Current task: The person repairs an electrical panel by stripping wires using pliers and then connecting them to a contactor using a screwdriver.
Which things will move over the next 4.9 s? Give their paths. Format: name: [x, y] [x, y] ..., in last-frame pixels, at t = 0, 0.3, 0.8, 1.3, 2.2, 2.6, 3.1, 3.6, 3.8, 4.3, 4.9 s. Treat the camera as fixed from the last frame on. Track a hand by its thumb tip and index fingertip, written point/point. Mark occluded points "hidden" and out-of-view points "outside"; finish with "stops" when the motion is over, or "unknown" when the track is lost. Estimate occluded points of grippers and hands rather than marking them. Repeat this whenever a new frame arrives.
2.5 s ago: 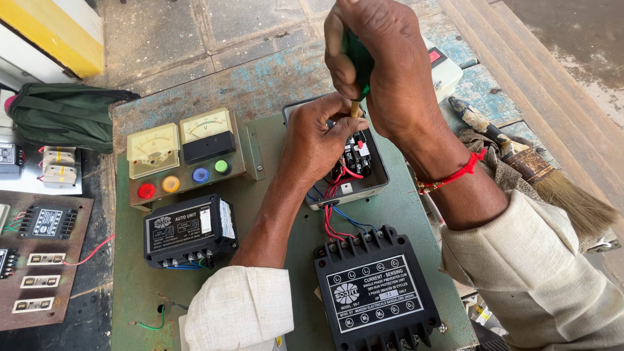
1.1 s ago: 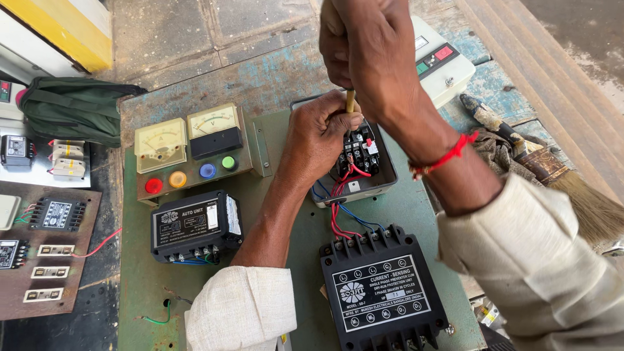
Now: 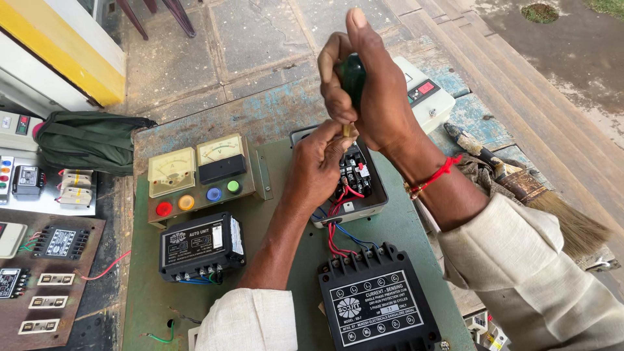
green-handled screwdriver: [351, 98] [344, 95] [352, 95] [349, 100] [345, 103] [341, 106] [335, 102] [332, 105] [331, 108] [328, 135] [336, 111]
left hand: [350, 136]/[354, 125] [349, 133]/[344, 135] [354, 131]/[357, 123] [347, 136]/[350, 130] [350, 144]/[345, 138] [348, 144]/[349, 130] [346, 142]/[340, 138] [342, 144]/[338, 137] [341, 144]/[339, 137] [340, 148]/[340, 136] [344, 149]/[340, 139]
right hand: [363, 19]/[331, 80] [363, 35]/[334, 80] [364, 33]/[341, 90] [355, 19]/[340, 74] [345, 26]/[344, 87] [334, 35]/[337, 92] [343, 17]/[343, 77] [339, 37]/[325, 77] [338, 39]/[324, 77] [325, 40]/[339, 95] [316, 35]/[346, 88]

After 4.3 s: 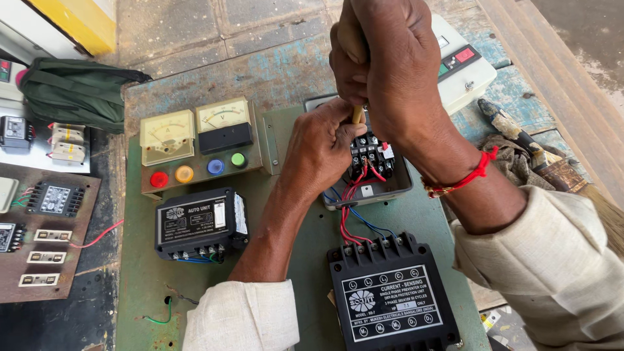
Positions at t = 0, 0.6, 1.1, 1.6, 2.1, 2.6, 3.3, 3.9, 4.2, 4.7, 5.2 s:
green-handled screwdriver: [358, 109] [371, 80] [360, 94] [368, 77] [368, 72] [369, 76] [371, 89] [420, 82] [400, 83] [366, 73] [353, 78]
left hand: [359, 125]/[360, 111] [363, 126]/[359, 115] [361, 120]/[359, 106] [369, 122]/[361, 110] [371, 108]/[353, 106] [368, 115]/[353, 110] [375, 125]/[363, 102] [334, 110]/[329, 113] [345, 101]/[341, 88] [350, 122]/[350, 113] [348, 120]/[353, 112]
right hand: outside/[375, 61] outside/[385, 54] outside/[372, 51] outside/[366, 52] outside/[361, 43] outside/[357, 56] [364, 10]/[363, 54] outside/[437, 39] outside/[411, 40] outside/[358, 27] outside/[341, 18]

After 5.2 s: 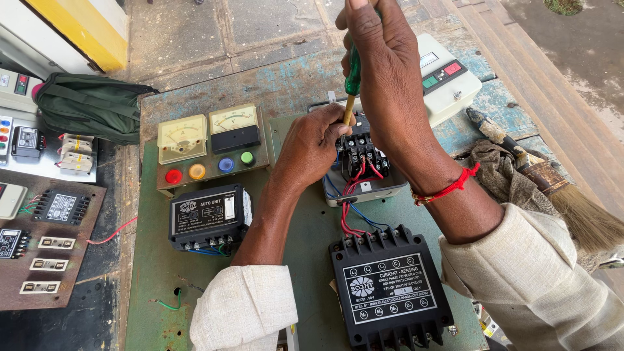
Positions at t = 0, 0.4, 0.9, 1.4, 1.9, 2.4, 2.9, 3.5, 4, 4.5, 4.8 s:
green-handled screwdriver: [352, 83] [352, 85] [352, 75] [351, 75] [356, 80] [363, 85] [437, 93] [443, 197] [436, 222] [430, 217] [425, 216]
green electrical panel board with mounted components: [295, 240] [295, 240] [295, 240] [295, 240] [295, 240] [295, 240] [295, 240] [290, 250] [275, 260] [268, 260] [264, 262]
left hand: [348, 125]/[352, 118] [353, 124]/[351, 118] [356, 122]/[347, 114] [357, 121]/[339, 123] [363, 124]/[342, 120] [363, 121]/[362, 104] [366, 169]/[356, 156] [356, 202]/[352, 186] [339, 212]/[342, 209] [264, 236]/[226, 209] [233, 221]/[154, 192]
right hand: [361, 9]/[342, 32] [358, 17]/[354, 45] outside/[360, 53] outside/[339, 57] [367, 2]/[344, 59] [347, 27]/[355, 67] [385, 81]/[388, 95] [373, 204]/[382, 189] [368, 216]/[380, 202] [356, 209]/[373, 193] [348, 217]/[367, 204]

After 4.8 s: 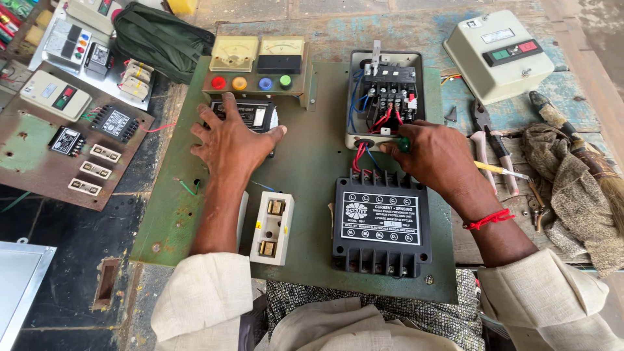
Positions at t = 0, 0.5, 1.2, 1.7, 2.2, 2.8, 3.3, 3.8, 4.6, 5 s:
green-handled screwdriver: [456, 159] [446, 158] [390, 243] [369, 264] [372, 259] [521, 259] [516, 262] [523, 266] [552, 257] [488, 249]
green electrical panel board with mounted components: [300, 174] [299, 172] [279, 157] [279, 155] [282, 146] [293, 153] [302, 152] [313, 153] [312, 141] [317, 135]
flat reddish sandpaper piece: hidden hidden [407, 263] [407, 263] [407, 263] [407, 263] [407, 263] [407, 263] [407, 263] [417, 225]
left hand: [282, 135]/[225, 94] [270, 138]/[232, 97] [270, 113]/[275, 61] [282, 113]/[303, 63] [293, 100]/[309, 53] [406, 261]/[419, 215] [414, 222]/[415, 196] [442, 208]/[418, 213] [409, 209]/[385, 210] [398, 218]/[380, 212]
right hand: [383, 149]/[403, 144] [378, 149]/[394, 147] [335, 229]/[341, 209] [313, 257]/[321, 225] [314, 249]/[315, 224] [440, 253]/[450, 222] [441, 252]/[449, 227] [454, 251]/[462, 241] [486, 230]/[486, 221] [419, 246]/[419, 222]

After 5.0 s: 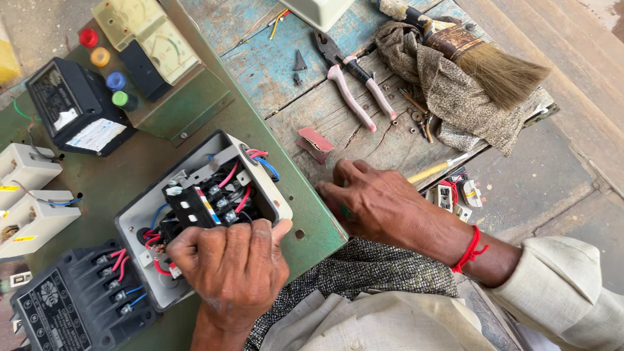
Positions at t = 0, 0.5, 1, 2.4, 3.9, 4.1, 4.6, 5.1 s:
green-handled screwdriver: [402, 183] [403, 143] [417, 135] [329, 187] [310, 160] [255, 165] [188, 152] [87, 192]
green electrical panel board with mounted components: [117, 190] [98, 202] [81, 201] [118, 189] [66, 245] stops
flat reddish sandpaper piece: [323, 198] [304, 141] [308, 135] [246, 212] [246, 212] [246, 212] [246, 212] hidden
left hand: [280, 220]/[258, 224] [290, 222]/[272, 230] [293, 224]/[278, 239] [120, 252]/[46, 230] [176, 227]/[138, 191] [265, 179]/[250, 152] [139, 192]/[136, 184] [237, 204]/[227, 192]
right hand: [337, 217]/[326, 191] [325, 164]/[316, 133] [344, 148]/[345, 137] [266, 226]/[265, 172] [248, 171]/[262, 166] [182, 99]/[209, 124] outside/[184, 77] outside/[5, 115]

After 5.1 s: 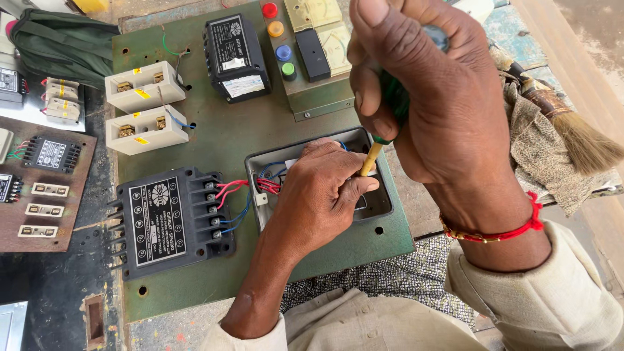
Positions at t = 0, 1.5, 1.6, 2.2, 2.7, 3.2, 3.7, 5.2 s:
green-handled screwdriver: [387, 122] [374, 173] [368, 165] [402, 130] [391, 143] [402, 117] [374, 115] [389, 132]
left hand: [373, 183]/[368, 170] [373, 193]/[365, 185] [374, 190]/[365, 180] [385, 175]/[383, 162] [381, 183]/[376, 173] [377, 168]/[380, 155] [366, 157]/[375, 146] [369, 178]/[379, 164]
right hand: [380, 2]/[359, 45] [379, 80]/[392, 162] [383, 79]/[386, 160] [423, 43]/[376, 142] [436, 46]/[365, 150] [439, 11]/[387, 111] [405, 11]/[350, 82] [421, 49]/[390, 151]

